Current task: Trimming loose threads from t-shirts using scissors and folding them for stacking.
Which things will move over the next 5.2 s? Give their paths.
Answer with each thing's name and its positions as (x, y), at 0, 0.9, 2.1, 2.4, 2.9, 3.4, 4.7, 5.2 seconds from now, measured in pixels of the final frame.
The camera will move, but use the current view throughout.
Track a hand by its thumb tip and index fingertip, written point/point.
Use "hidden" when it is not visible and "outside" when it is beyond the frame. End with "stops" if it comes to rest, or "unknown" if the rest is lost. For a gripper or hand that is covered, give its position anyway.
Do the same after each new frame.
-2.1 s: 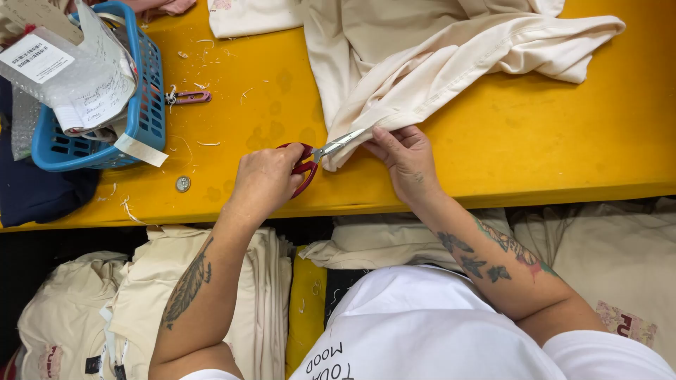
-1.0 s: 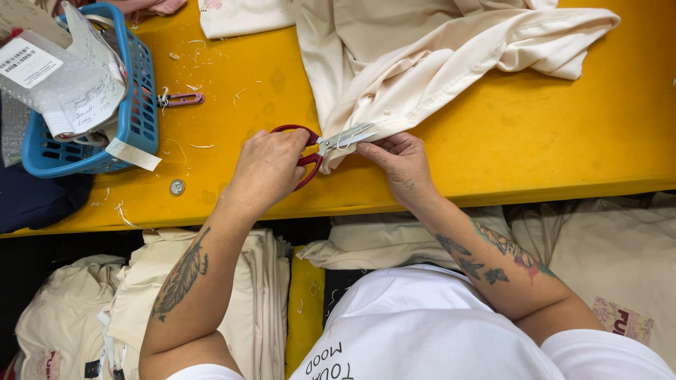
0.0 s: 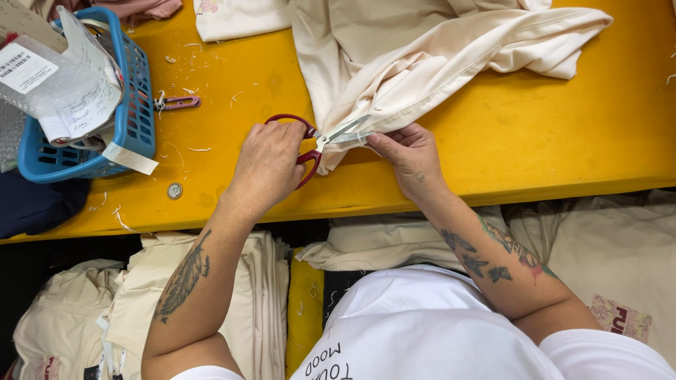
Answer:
red-handled scissors: (321, 142) (328, 143) (332, 127) (296, 133) (238, 133) (195, 87) (319, 139) (304, 125)
cream t-shirt with logo: (410, 53) (410, 52) (407, 50) (404, 49) (400, 43) (368, 43) (363, 55) (359, 52)
left hand: (296, 164)/(302, 137) (302, 164)/(309, 144) (350, 150)/(344, 129) (312, 151)/(307, 132) (251, 146)/(247, 131) (197, 100)/(187, 97) (318, 154)/(314, 138) (305, 148)/(289, 124)
right hand: (368, 135)/(374, 125) (364, 138)/(371, 127) (365, 133)/(366, 122) (386, 105)/(380, 105) (482, 50)/(482, 41) (510, 43)/(497, 34) (419, 35)/(412, 32) (385, 82)/(407, 50)

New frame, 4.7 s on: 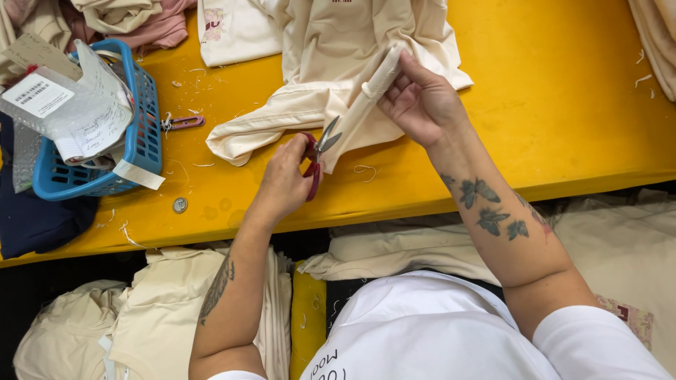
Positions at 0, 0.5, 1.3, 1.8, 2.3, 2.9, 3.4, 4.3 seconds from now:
red-handled scissors: (317, 151) (303, 139) (315, 140) (310, 140) (311, 133) (316, 143) stops
left hand: (316, 165)/(312, 150) (304, 160)/(288, 138) (304, 163)/(296, 131) (305, 160)/(292, 128) (303, 159)/(294, 132) (307, 171)/(303, 145) (312, 168)/(308, 147) (307, 168)/(302, 143)
right hand: (403, 55)/(397, 52) (376, 97)/(395, 68) (369, 106)/(388, 85) (367, 105)/(387, 83) (358, 108)/(384, 81) (362, 111)/(386, 77) (361, 110)/(381, 79) (351, 118)/(354, 100)

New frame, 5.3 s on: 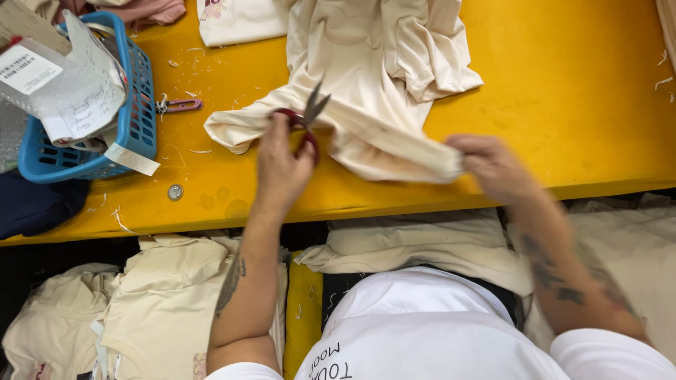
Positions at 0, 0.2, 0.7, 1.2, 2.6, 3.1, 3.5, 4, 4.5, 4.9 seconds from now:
red-handled scissors: (306, 121) (267, 130) (245, 149) (264, 143) (249, 141) (282, 123) (268, 83) (308, 136) (293, 137) (339, 108)
cream t-shirt with logo: (364, 79) (390, 89) (397, 98) hidden (421, 114) (400, 92) (380, 71) (382, 70) (388, 83) (397, 78)
left hand: (309, 145)/(299, 118) (266, 151)/(254, 130) (271, 162)/(250, 155) (293, 154)/(277, 143) (256, 148)/(246, 132) (335, 119)/(297, 102) (286, 97)/(269, 78) (304, 144)/(296, 141) (291, 150)/(282, 137) (330, 138)/(326, 111)
right hand: (462, 159)/(444, 150) (587, 133)/(570, 132) (649, 133)/(627, 139) unknown

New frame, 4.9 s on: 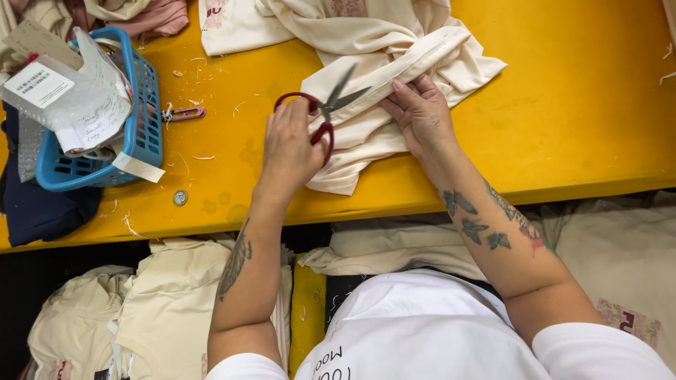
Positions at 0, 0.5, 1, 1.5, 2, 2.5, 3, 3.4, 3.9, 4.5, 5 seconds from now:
red-handled scissors: (324, 110) (356, 99) (367, 98) (364, 99) (370, 98) (364, 97) (358, 97) (330, 98) (233, 133) (220, 144) (223, 146)
cream t-shirt with logo: (380, 79) (384, 65) (380, 65) (380, 65) (379, 65) (378, 63) (379, 57) (378, 66) (367, 84) (371, 81) (354, 93)
left hand: (317, 139)/(311, 113) (336, 131)/(338, 105) (343, 124)/(347, 106) (344, 123)/(341, 107) (341, 123)/(347, 109) (348, 123)/(344, 106) (353, 122)/(348, 104) (318, 123)/(318, 106) (237, 155)/(228, 142) (229, 160)/(212, 151) (232, 163)/(215, 154)
right hand: (395, 84)/(398, 67) (404, 73)/(409, 68) (407, 70)/(411, 71) (410, 74)/(419, 63) (411, 76)/(417, 62) (409, 75)/(415, 61) (409, 72)/(412, 59) (420, 70)/(423, 58) (449, 41)/(451, 34) (473, 41)/(472, 35) (379, 194)/(356, 192)

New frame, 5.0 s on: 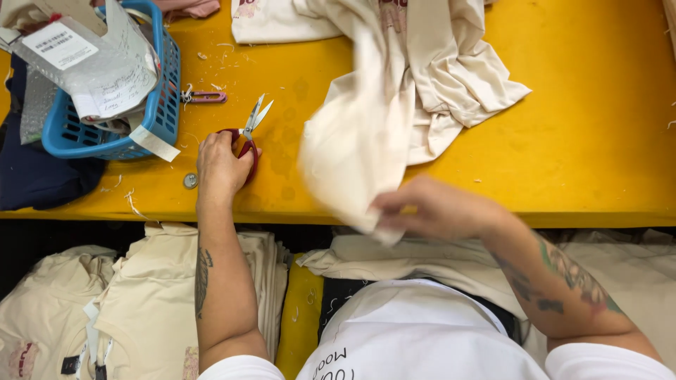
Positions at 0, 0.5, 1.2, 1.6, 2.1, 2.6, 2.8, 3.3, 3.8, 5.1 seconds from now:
red-handled scissors: (247, 132) (252, 115) (268, 104) stops
cream t-shirt with logo: (396, 95) (382, 98) (389, 71) (392, 76) (384, 75) (389, 68) (394, 67) (393, 57) (388, 64) (370, 98)
left hand: (253, 150)/(236, 140) (251, 126)/(234, 119) (457, 93)/(459, 76) (403, 78)/(400, 71) (392, 68)/(390, 55) (380, 64)/(385, 43) (379, 70)/(385, 47) (384, 77)/(392, 60) (460, 69)/(456, 44) (351, 127)/(349, 122)
right hand: (407, 195)/(384, 191) (506, 87)/(511, 86) (525, 65)/(516, 79) (532, 47)/(519, 51) (501, 56)/(495, 47) (501, 63)/(509, 56) (482, 92)/(463, 118) (469, 64)/(461, 56) (469, 87)/(462, 72) (466, 97)/(469, 88)

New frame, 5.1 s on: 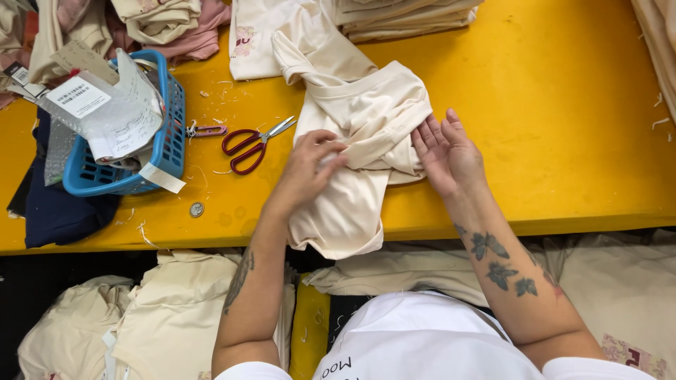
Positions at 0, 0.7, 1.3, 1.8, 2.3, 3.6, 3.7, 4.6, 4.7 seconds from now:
red-handled scissors: (261, 139) (270, 132) (342, 165) (348, 166) (346, 164) (346, 165) (345, 164) stops
left hand: (338, 155)/(336, 150) (279, 162)/(272, 146) (328, 196)/(328, 164) (333, 193)/(332, 166) (329, 192)/(329, 175) (330, 194)/(332, 172) (329, 193)/(329, 166) (328, 192)/(327, 167) (321, 188)/(321, 163)
right hand: (444, 119)/(447, 110) (391, 175)/(395, 162) (378, 141)/(383, 130) (376, 146)/(380, 134) (391, 135)/(393, 129) (387, 138)/(393, 125) (386, 139)/(391, 126) (381, 147)/(382, 131) (381, 146)/(381, 130)

